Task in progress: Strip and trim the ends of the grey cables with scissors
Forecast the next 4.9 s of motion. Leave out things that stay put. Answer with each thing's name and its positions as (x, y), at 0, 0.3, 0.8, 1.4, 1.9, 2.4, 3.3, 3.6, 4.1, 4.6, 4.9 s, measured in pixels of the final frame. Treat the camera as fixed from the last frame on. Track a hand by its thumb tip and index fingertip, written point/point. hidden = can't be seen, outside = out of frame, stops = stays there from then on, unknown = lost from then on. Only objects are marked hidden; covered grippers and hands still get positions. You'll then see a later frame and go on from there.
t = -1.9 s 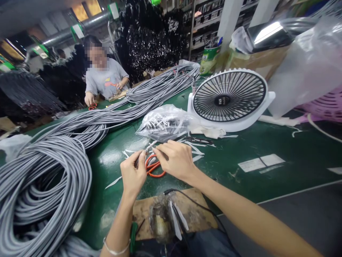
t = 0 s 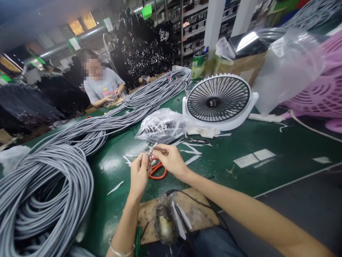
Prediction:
grey cable: (150, 153) (144, 153) (149, 153) (146, 152) (150, 154) (147, 155) (150, 156) (144, 156) (146, 157) (146, 162) (148, 156)
left hand: (149, 153)/(148, 164) (144, 150)/(145, 158) (149, 153)/(150, 164) (148, 157)/(149, 155) (153, 158)/(153, 157) (146, 159)/(149, 156) (152, 160)/(152, 158) (147, 158)/(147, 157) (148, 153)/(150, 157) (147, 153)/(149, 157) (152, 159)/(149, 160)
right hand: (150, 152)/(150, 155) (157, 142)/(158, 147) (153, 151)/(153, 159) (153, 150)/(151, 150) (151, 154)/(153, 144) (151, 155)/(152, 147) (151, 153)/(151, 158) (152, 168)/(153, 174) (149, 153)/(150, 155) (145, 163)/(141, 166) (155, 153)/(149, 158)

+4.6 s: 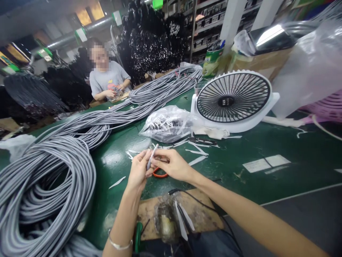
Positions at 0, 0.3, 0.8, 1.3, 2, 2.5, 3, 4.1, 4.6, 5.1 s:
grey cable: (151, 158) (154, 153) (148, 155) (150, 152) (157, 155) (151, 151) (151, 150) (151, 156) (152, 154) (152, 158)
left hand: (153, 149)/(154, 154) (158, 157)/(154, 157) (150, 153)/(143, 144) (149, 153)/(152, 153) (155, 156)/(159, 159) (149, 152)/(153, 151) (150, 153)/(153, 151) (148, 155)/(152, 163) (151, 154)/(156, 158) (151, 153)/(153, 159)
right hand: (150, 160)/(146, 162) (161, 151)/(155, 155) (150, 161)/(154, 171) (158, 151)/(154, 146) (157, 147)/(162, 158) (157, 155)/(161, 168) (158, 154)/(161, 169) (160, 152)/(156, 152) (157, 154)/(158, 158) (157, 160)/(156, 165)

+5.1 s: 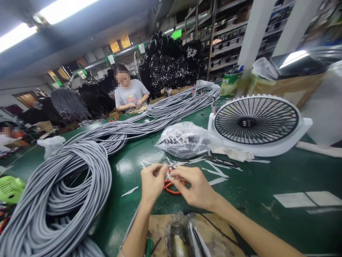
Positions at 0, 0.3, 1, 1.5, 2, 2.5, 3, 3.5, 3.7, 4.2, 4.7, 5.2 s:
orange-handled scissors: (171, 186) (171, 186) (171, 186) (171, 186) (171, 186) (169, 183) (183, 168) (185, 170) (189, 162) (192, 163) (185, 162) (182, 168)
grey cable: (168, 170) (172, 167) (168, 167) (175, 171) (162, 162) (162, 164) (153, 167) (160, 170) (163, 168) (169, 163) (164, 165) (160, 163)
left hand: (167, 165)/(168, 172) (174, 171)/(173, 168) (172, 169)/(164, 166) (175, 176)/(182, 182) (165, 165)/(163, 159) (162, 165)/(166, 162) (152, 173)/(158, 183) (158, 176)/(167, 183) (162, 169)/(166, 166) (173, 165)/(171, 161) (165, 164)/(161, 165) (160, 165)/(156, 167)
right hand: (173, 173)/(172, 178) (177, 158)/(179, 162) (175, 159)/(167, 161) (180, 167)/(176, 174) (175, 163)/(180, 169) (172, 182)/(166, 182) (171, 172)/(177, 168) (172, 171)/(188, 174) (172, 170)/(182, 166) (171, 166)/(181, 165) (169, 163)/(178, 167) (166, 169)/(177, 172)

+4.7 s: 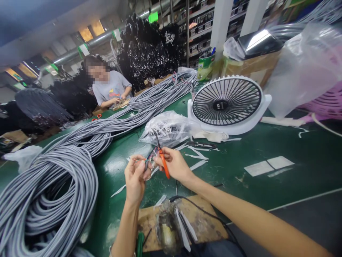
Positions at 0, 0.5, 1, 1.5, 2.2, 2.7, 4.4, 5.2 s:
orange-handled scissors: (162, 156) (160, 163) (158, 167) (159, 168) (169, 152) (174, 162) (181, 156) (181, 156)
grey cable: (148, 161) (144, 159) (141, 162) (143, 163) (134, 196) (134, 196) (134, 196) hidden
grey cable: hidden hidden hidden hidden hidden hidden outside (156, 164)
left hand: (145, 161)/(143, 162) (141, 162)/(138, 165) (141, 161)/(136, 168) (145, 162)/(140, 168) (148, 171)/(150, 171) (83, 191)/(76, 190) outside/(97, 256) (154, 165)/(159, 164)
right hand: (150, 159)/(160, 160) (148, 164)/(160, 165) (154, 167)/(160, 170) (154, 167)/(163, 170) (162, 150)/(169, 155) (175, 159)/(175, 159) (147, 202)/(143, 189) (154, 157)/(158, 159)

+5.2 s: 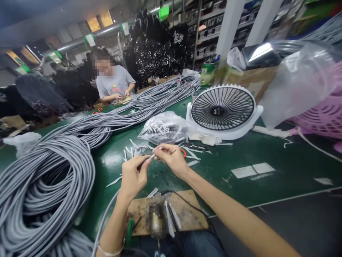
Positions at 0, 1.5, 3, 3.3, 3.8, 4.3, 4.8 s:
grey cable: (151, 158) (144, 154) (143, 154) (145, 155) (147, 156) (145, 159) (138, 154)
left hand: (149, 159)/(153, 159) (145, 156)/(145, 155) (142, 156)/(145, 158) (144, 157)/(146, 158) (146, 159)/(149, 158) (144, 161)/(146, 161) (138, 154)/(139, 155)
right hand: (150, 151)/(153, 154) (145, 169)/(145, 176) (151, 154)/(151, 159) (151, 154)/(152, 158) (149, 155)/(151, 166) (148, 158)/(147, 166) (145, 164)/(145, 171)

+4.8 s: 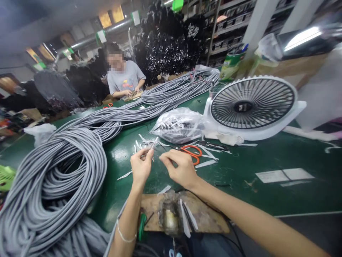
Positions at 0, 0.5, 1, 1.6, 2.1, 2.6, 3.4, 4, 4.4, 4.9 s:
grey cable: (152, 148) (158, 149) (159, 150) (154, 146) (160, 148) (161, 149) (158, 153) (161, 149) (162, 150) (157, 152)
left hand: (152, 148)/(152, 150) (159, 149)/(159, 153) (161, 152)/(159, 157) (153, 147)/(152, 149) (162, 152)/(160, 150) (162, 152)/(161, 149) (157, 147)/(157, 154) (161, 149)/(158, 152) (163, 152)/(160, 151) (159, 145)/(157, 156)
right hand: (161, 158)/(160, 165) (163, 149)/(162, 157) (162, 149)/(166, 162) (155, 165)/(161, 169) (162, 149)/(159, 149) (165, 150)/(162, 145) (160, 155)/(160, 144) (163, 151)/(164, 143) (166, 152)/(167, 141) (158, 156)/(164, 146)

